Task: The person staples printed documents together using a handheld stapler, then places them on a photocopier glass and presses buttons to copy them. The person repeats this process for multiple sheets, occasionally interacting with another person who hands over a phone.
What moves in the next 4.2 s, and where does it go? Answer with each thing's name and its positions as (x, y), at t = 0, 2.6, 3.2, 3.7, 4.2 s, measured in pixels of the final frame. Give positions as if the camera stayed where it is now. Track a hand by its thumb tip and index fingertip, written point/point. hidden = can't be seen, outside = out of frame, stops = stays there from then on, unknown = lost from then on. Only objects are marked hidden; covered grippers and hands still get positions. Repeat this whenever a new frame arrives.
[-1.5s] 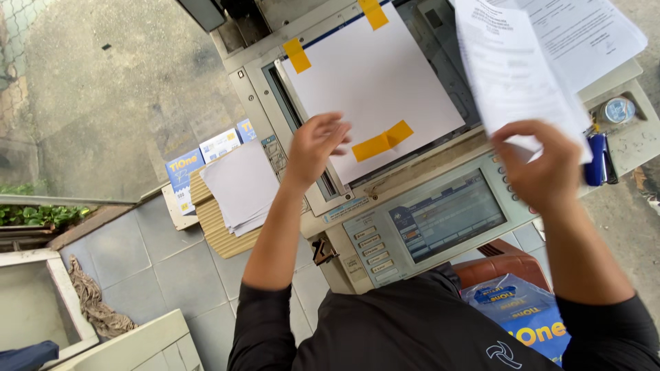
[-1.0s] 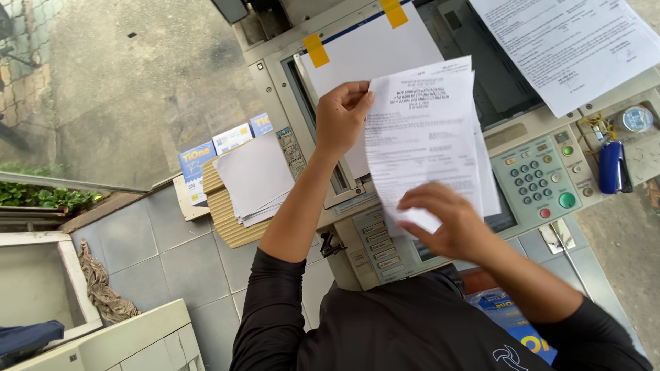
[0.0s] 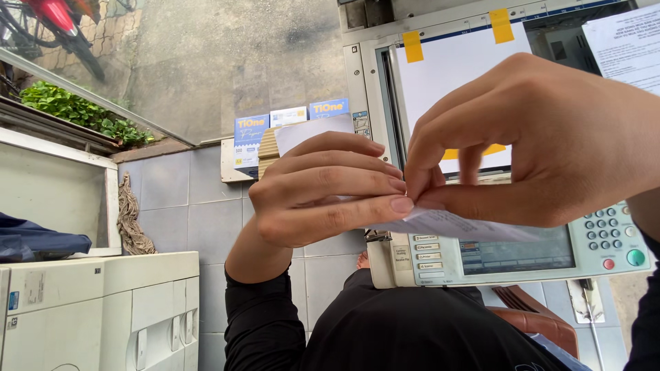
printed paper sheet: (454, 222) (398, 100) (409, 102) (387, 103) (379, 94)
blue handheld stapler: hidden (598, 145) (403, 196) (394, 201) (389, 192)
left hand: (401, 215)/(403, 204) (369, 107)/(363, 98) (385, 155)/(370, 151) (373, 154)/(357, 149) (369, 155)/(353, 146)
right hand: (439, 204)/(422, 193) (611, 146)/(630, 123) (405, 167)/(434, 129) (412, 176)/(420, 130) (397, 176)/(418, 132)

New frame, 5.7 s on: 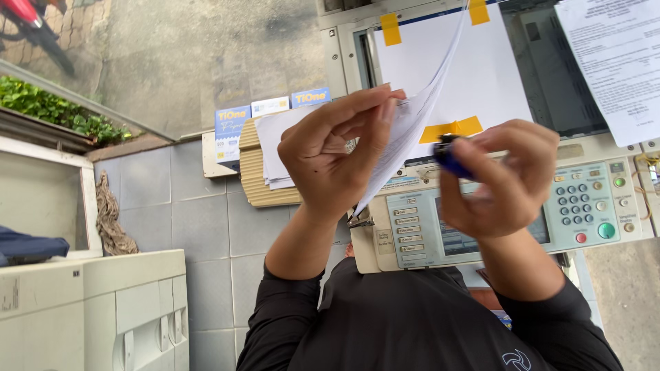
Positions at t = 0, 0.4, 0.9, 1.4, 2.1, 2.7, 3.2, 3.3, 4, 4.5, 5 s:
printed paper sheet: (412, 124) (467, 113) (475, 138) (478, 164) (466, 156) (428, 137) (438, 132) (437, 131) (466, 133) (460, 136) (457, 134)
blue handheld stapler: (456, 158) outside outside outside stops
left hand: (385, 111)/(381, 90) (387, 78)/(393, 72) (426, 102)/(438, 91) (461, 129)/(473, 108) (463, 121)/(471, 98) (463, 113)/(468, 80) (466, 100)/(470, 66) (469, 100)/(467, 62) (465, 112)/(459, 61) (460, 101)/(446, 54) (456, 93)/(446, 51)
right hand: (449, 154)/(456, 145) outside outside (476, 128)/(497, 120) (482, 128)/(506, 99) (487, 115)/(499, 91) (483, 111)/(505, 82) (482, 110)/(502, 89) (498, 109)/(497, 90) (487, 98)/(501, 80) (481, 86)/(491, 72)

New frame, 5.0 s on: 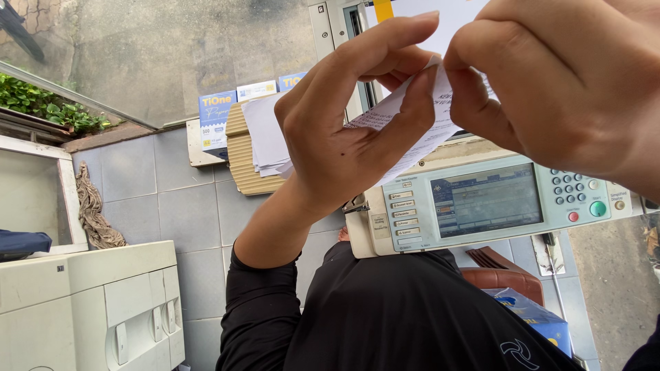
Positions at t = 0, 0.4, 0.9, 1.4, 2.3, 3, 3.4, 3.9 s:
printed paper sheet: (433, 118) (425, 104) (436, 127) (421, 83) (448, 133) (462, 83) (478, 34) (491, 45)
left hand: (430, 75)/(415, 29) (430, 57)/(420, 7) (431, 68)/(413, 26) (431, 55)/(426, 10) (454, 69)/(437, 14) outside outside outside
right hand: (457, 66)/(466, 50) (443, 64)/(455, 54) (454, 71)/(466, 63) (477, 33)/(508, 34) (476, 74)/(498, 59) (655, 74)/outside outside (539, 41)/outside

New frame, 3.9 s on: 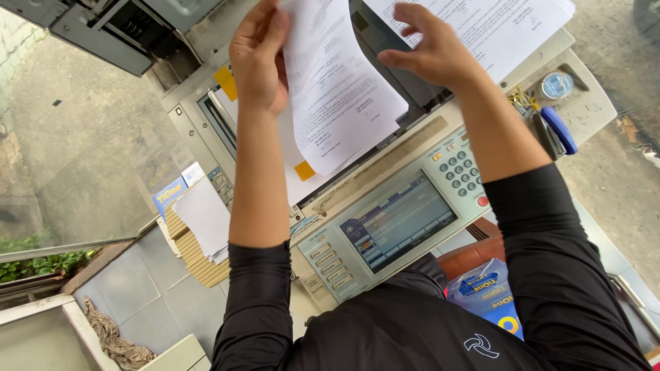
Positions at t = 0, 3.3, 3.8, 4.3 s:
printed paper sheet: (335, 88) (315, 121) (316, 120) (355, 154)
right hand: (380, 58)/(395, 3) (316, 120)/(311, 83) (313, 116)/(306, 80) (406, 131)/(407, 117)

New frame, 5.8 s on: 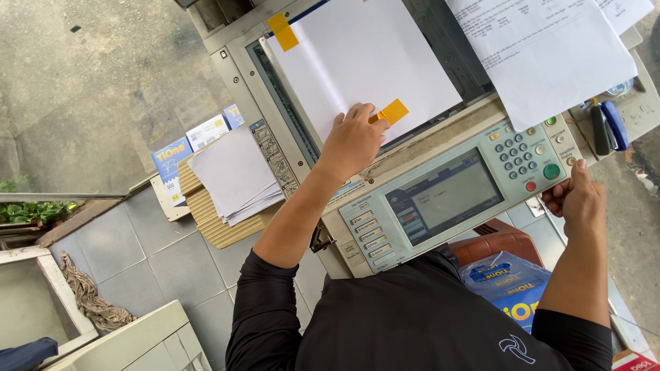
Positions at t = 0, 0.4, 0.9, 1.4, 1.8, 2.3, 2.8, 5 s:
printed paper sheet: (389, 126) (389, 126) (389, 126) (365, 102) (370, 101) (413, 85) (523, 31) (523, 31)
printed paper sheet: (541, 52) (541, 52) (541, 52) (541, 52) (541, 52) (541, 52) (597, 17) (364, 69)
white cover sheet with yellow tape tabs: (363, 72) (363, 72) (359, 61) (347, 27) (342, 26) (340, 29) (342, 22) hidden
left hand: (382, 139)/(384, 127) (377, 135)/(381, 132) (379, 107)/(380, 104) (340, 56)/(345, 51) (340, 58)/(346, 54) (335, 62)/(342, 60) (329, 58)/(339, 55) unknown
right hand: (586, 159)/(560, 191) (586, 155)/(565, 191) (488, 109)/(497, 109) (407, 101)/(429, 80) (424, 100)/(439, 91) (489, 66)/(493, 62) (584, 39)/(604, 30) (354, 124)/(350, 93)

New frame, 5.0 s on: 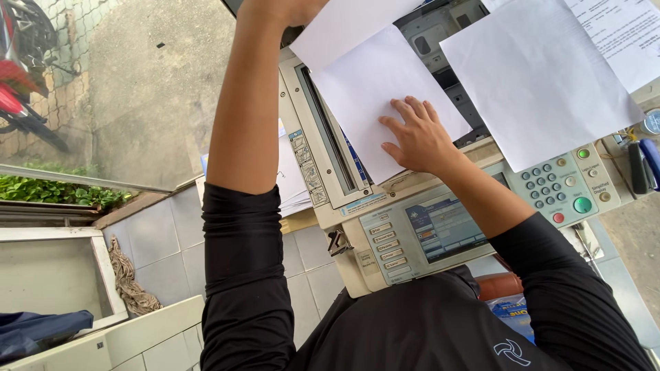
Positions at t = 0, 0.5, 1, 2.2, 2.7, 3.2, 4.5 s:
printed paper sheet: (538, 80) (538, 80) (538, 80) (538, 80) (555, 78) (586, 75) (584, 71)
printed paper sheet: (387, 101) (390, 96) (390, 94) hidden hidden hidden (407, 113)
white cover sheet with yellow tape tabs: hidden hidden hidden (408, 82) (408, 82) (408, 82) (387, 58)
right hand: (384, 147)/(383, 118) (380, 138)/(381, 111) (377, 139)/(380, 111) (601, 205)/(596, 226) (624, 116)/outside outside (465, 78)/(461, 75)

